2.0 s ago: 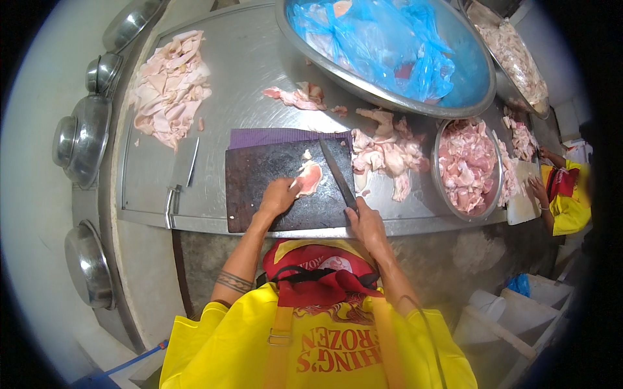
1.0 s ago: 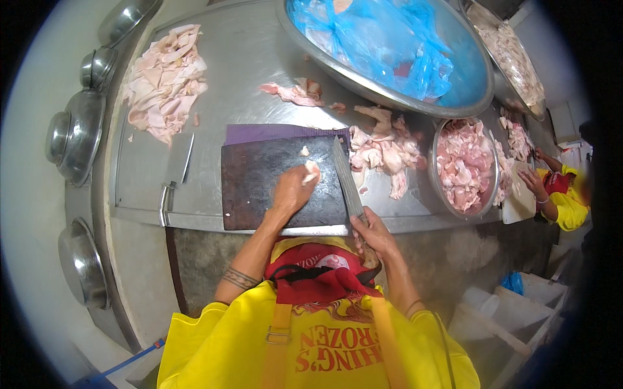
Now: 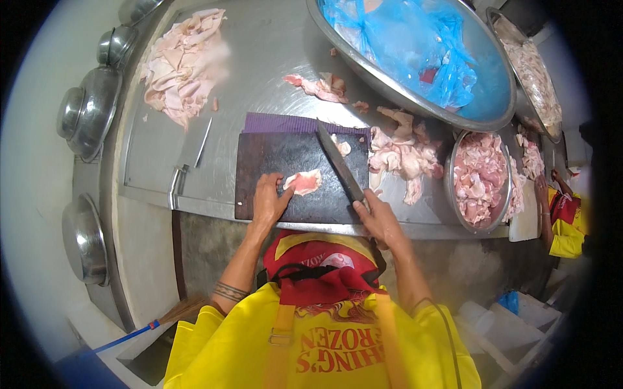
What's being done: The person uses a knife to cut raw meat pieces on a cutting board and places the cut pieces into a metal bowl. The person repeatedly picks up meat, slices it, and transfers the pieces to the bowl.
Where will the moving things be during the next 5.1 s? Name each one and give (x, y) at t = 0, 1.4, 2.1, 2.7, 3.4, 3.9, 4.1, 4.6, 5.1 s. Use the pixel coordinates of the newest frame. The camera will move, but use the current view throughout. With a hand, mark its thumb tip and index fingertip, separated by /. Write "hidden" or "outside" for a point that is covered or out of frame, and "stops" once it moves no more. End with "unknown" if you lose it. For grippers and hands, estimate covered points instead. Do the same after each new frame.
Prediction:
long kitchen knife: (342, 170) (334, 198) (352, 162) (362, 179) (421, 208) (415, 199) (415, 194) (416, 196) (420, 203)
flat pink meat piece with white fat rim: (304, 182) (314, 180) (315, 170) (336, 174) hidden hidden hidden hidden hidden
pale fatty meat lump: hidden hidden hidden hidden hidden (382, 133) (377, 140) (332, 91) (331, 90)
left hand: (293, 187)/(283, 176) (310, 172)/(304, 176) (299, 177)/(291, 168) (335, 168)/(336, 162) (403, 171)/(410, 159) (397, 147)/(406, 131) (393, 146)/(397, 142) (352, 112)/(354, 93) (403, 150)/(404, 144)
right hand: (355, 205)/(361, 199) (354, 238)/(361, 236) (365, 198)/(374, 196) (369, 214)/(376, 214) (406, 233)/(405, 236) (406, 232)/(404, 233) (407, 228)/(407, 226) (406, 230)/(405, 231) (408, 234)/(407, 236)

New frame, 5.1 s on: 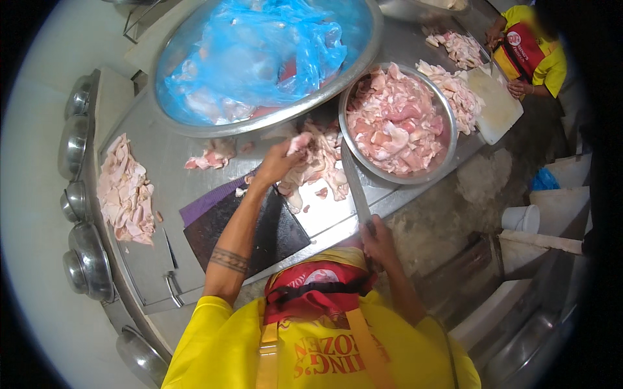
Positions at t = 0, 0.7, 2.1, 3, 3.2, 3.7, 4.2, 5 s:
long kitchen knife: (356, 189) (286, 216) (262, 237) (254, 234) (247, 229) (289, 212) (295, 222) (279, 212)
narrow pink meat strip: (299, 144) (245, 225) (233, 227) (233, 227) (235, 225) (235, 225) (235, 225) (240, 236)
small pink meat offcut: hidden hidden hidden (243, 240) (241, 248) (219, 228) hidden hidden
left hand: (302, 158)/(303, 150) (248, 233)/(247, 239) (241, 238)/(240, 239) (243, 241)/(239, 240) (243, 246)/(240, 246) (232, 226)/(225, 215) (286, 182)/(281, 164) (241, 230)/(244, 225)
right hand: (360, 225)/(365, 226) (315, 246)/(320, 236) (289, 257)/(296, 247) (282, 254)/(287, 244) (271, 247)/(278, 236) (306, 240)/(314, 229) (307, 244)/(314, 234) (305, 239)/(314, 230)

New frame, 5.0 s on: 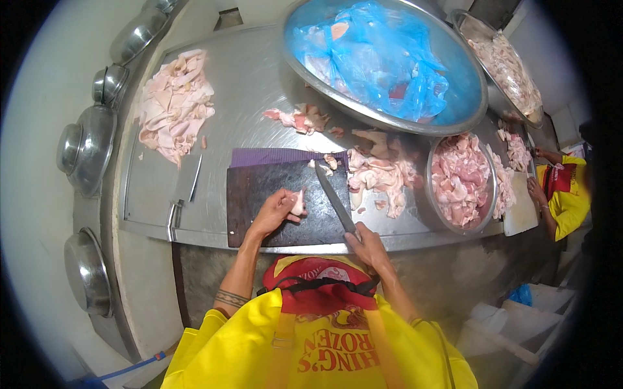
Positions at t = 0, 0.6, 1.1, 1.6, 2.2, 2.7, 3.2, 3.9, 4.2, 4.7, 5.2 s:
long kitchen knife: (335, 201) (325, 205) (296, 210) (292, 206) (294, 206) (297, 208) (316, 214) (345, 212) (327, 194) (327, 222) (354, 229)
narrow pink meat strip: (297, 202) (298, 201) (298, 199) (300, 198) (297, 207) (289, 215) (253, 217) (328, 204) (456, 177) hidden hidden
pink meat piece with white skin: hidden hidden hidden hidden hidden hidden hidden hidden hidden (371, 151) (317, 184)
left hand: (295, 198)/(298, 196) (291, 208)/(287, 213) (298, 205)/(295, 206) (297, 209)/(292, 213) (288, 219)/(282, 224) (291, 236)/(285, 240) (244, 218)/(244, 215) (331, 211)/(327, 205) (440, 186)/(438, 166) (371, 162)/(377, 157) (297, 193)/(309, 183)
right hand: (347, 235)/(356, 232) (337, 238)/(351, 248) (322, 234)/(340, 240) (317, 228)/(338, 231) (317, 229)/(339, 229) (320, 234)/(340, 234) (349, 239)/(360, 257) (358, 234)/(356, 251) (350, 234)/(352, 243) (342, 243)/(349, 251) (349, 239)/(356, 253)

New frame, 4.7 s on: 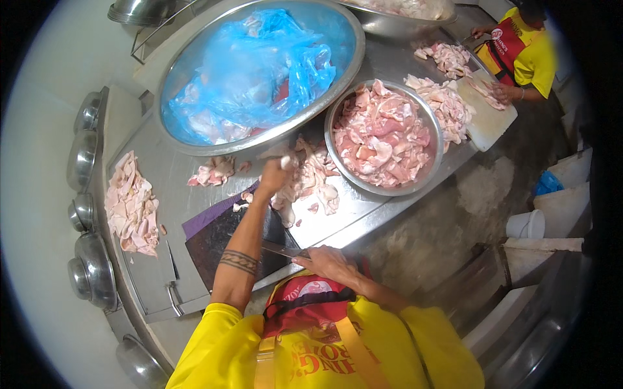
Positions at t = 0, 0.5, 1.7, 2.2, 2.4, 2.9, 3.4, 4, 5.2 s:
long kitchen knife: (275, 248) (303, 242) (259, 237) (267, 238) (268, 229) (278, 213) (267, 223) (263, 231) (270, 231)
pink meat piece with white skin: (285, 162) (244, 225) (262, 240) (271, 234) (276, 231) (278, 221) (269, 223) (269, 225) (250, 243)
left hand: (291, 172)/(295, 164) (230, 241)/(233, 228) (256, 250)/(251, 252) (247, 251)/(249, 255) (256, 245)/(252, 249) (271, 234)/(264, 232) (260, 232)/(270, 238) (255, 231)/(266, 240) (244, 251)/(251, 257)
right hand: (295, 261)/(314, 262) (301, 254)/(318, 261) (292, 256)/(312, 255) (294, 248)/(313, 238) (298, 241)/(320, 240) (310, 231)/(330, 239) (299, 239)/(317, 243) (292, 243)/(313, 236) (300, 245)/(322, 241)

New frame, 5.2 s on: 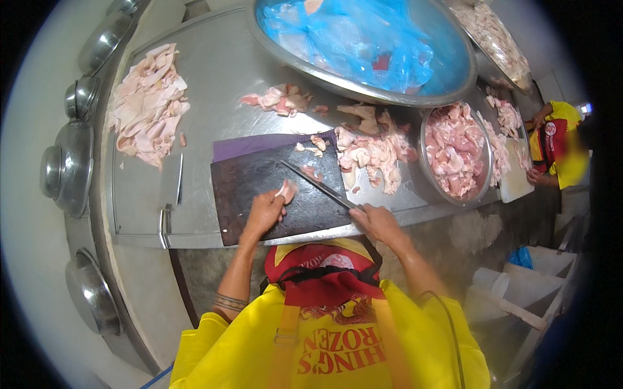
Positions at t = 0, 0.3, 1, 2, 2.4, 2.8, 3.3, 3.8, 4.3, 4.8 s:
long kitchen knife: (320, 187) (327, 185) (328, 210) (336, 202) (325, 198) (321, 192) (330, 191) (348, 183) (320, 197) (321, 190)
pink meat piece with white skin: (286, 191) (262, 122) (249, 107) stops
long pale fatty meat strip: hidden hidden hidden (391, 179) (391, 179) (387, 179) (363, 127) (306, 160) stops
left hand: (282, 198)/(286, 206) (273, 139)/(275, 140) (308, 186)/(299, 182) (390, 160)/(389, 156) (361, 145)/(361, 141) (385, 171)/(385, 164) (353, 103)/(360, 116) (287, 199)/(296, 184) (295, 194)/(286, 192) (292, 200)/(285, 204)
right hand: (352, 212)/(366, 216) (357, 217)/(363, 224) (354, 235)/(365, 223) (353, 228)/(363, 216) (347, 225)/(359, 215) (347, 228)/(356, 221) (348, 220)/(352, 211) (366, 216)/(366, 216) (343, 225)/(350, 224) (339, 221)/(350, 215)

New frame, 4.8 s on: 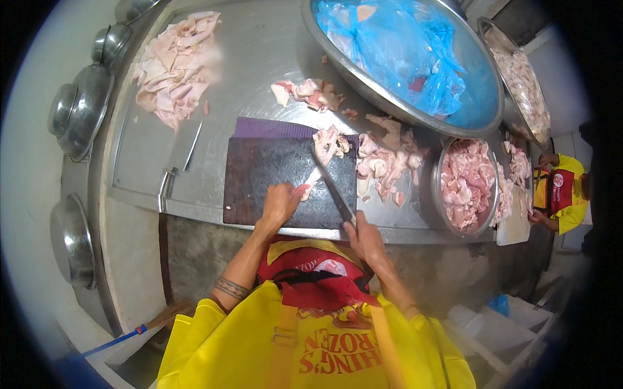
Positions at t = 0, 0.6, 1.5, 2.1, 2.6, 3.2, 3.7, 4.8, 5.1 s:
long kitchen knife: (333, 190) (327, 193) (331, 221) (323, 220) (320, 213) (317, 203) (312, 198) stops
left hand: (302, 193)/(294, 195) (311, 195)/(301, 198) (312, 198)/(303, 202) (312, 196)/(304, 202) (307, 189)/(301, 194) (301, 188)/(293, 183) (298, 193)/(294, 197) (300, 191)/(297, 197) (290, 181)/(287, 185)
right hand: (344, 224)/(355, 221) (342, 230)/(349, 222) (344, 263)/(351, 255) (332, 266)/(341, 260) (329, 255)/(338, 252) (334, 243)/(342, 239) (328, 239)/(337, 235) (331, 243)/(339, 241) (335, 244)/(342, 240)

